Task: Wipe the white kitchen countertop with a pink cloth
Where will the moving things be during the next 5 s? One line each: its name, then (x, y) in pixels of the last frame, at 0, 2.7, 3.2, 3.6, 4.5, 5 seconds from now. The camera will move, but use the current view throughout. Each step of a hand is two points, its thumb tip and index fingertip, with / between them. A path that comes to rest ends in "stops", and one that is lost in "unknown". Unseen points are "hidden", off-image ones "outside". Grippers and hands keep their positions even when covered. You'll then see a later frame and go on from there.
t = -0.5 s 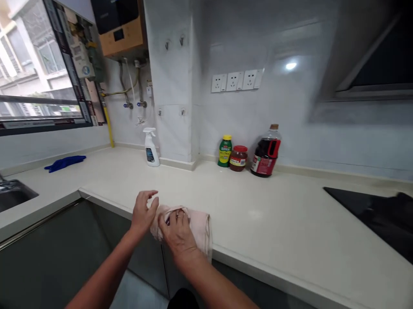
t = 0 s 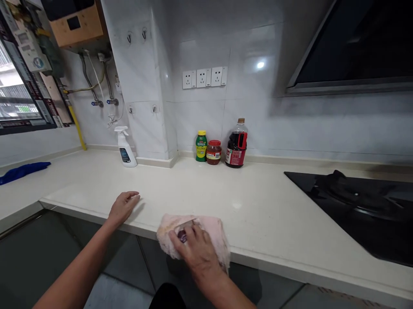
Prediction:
pink cloth: (194, 237) (297, 200) (216, 181) (224, 181) (202, 208) (285, 216)
left hand: (139, 196)/(138, 196) (176, 217)/(176, 205) (174, 213)/(174, 204) (171, 210)/(172, 205) (171, 208)/(172, 204) (170, 206)/(171, 203)
right hand: (185, 243)/(172, 232) (281, 189)/(290, 184) (203, 175)/(209, 169) (220, 177)/(221, 172) (191, 214)/(192, 198) (277, 210)/(278, 203)

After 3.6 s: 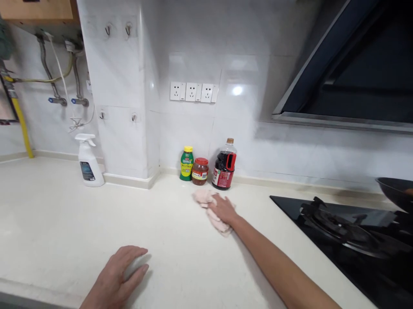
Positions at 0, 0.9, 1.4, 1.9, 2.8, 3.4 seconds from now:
pink cloth: (214, 210) (190, 258) (289, 264) (272, 297) outside (172, 304)
right hand: (209, 205)/(209, 198) (174, 270)/(176, 240) (280, 257)/(277, 244) (259, 296)/(263, 266) outside outside

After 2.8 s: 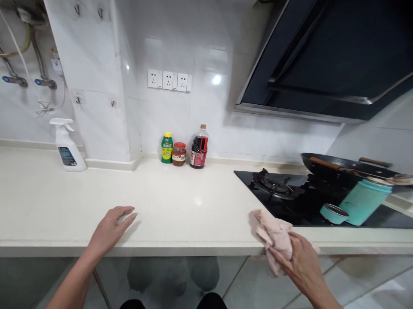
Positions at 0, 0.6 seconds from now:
pink cloth: (274, 239) (157, 237)
right hand: (263, 238)/(267, 229) (142, 265)/(156, 244)

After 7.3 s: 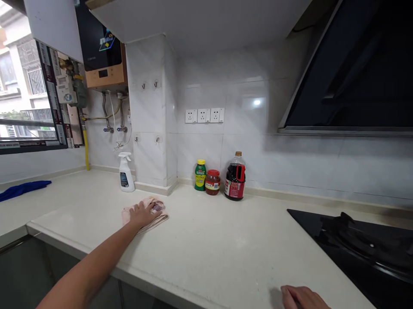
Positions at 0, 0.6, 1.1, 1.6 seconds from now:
pink cloth: (146, 214) (237, 237) outside (259, 306)
left hand: (162, 212)/(154, 204) (262, 251)/(250, 231) outside outside

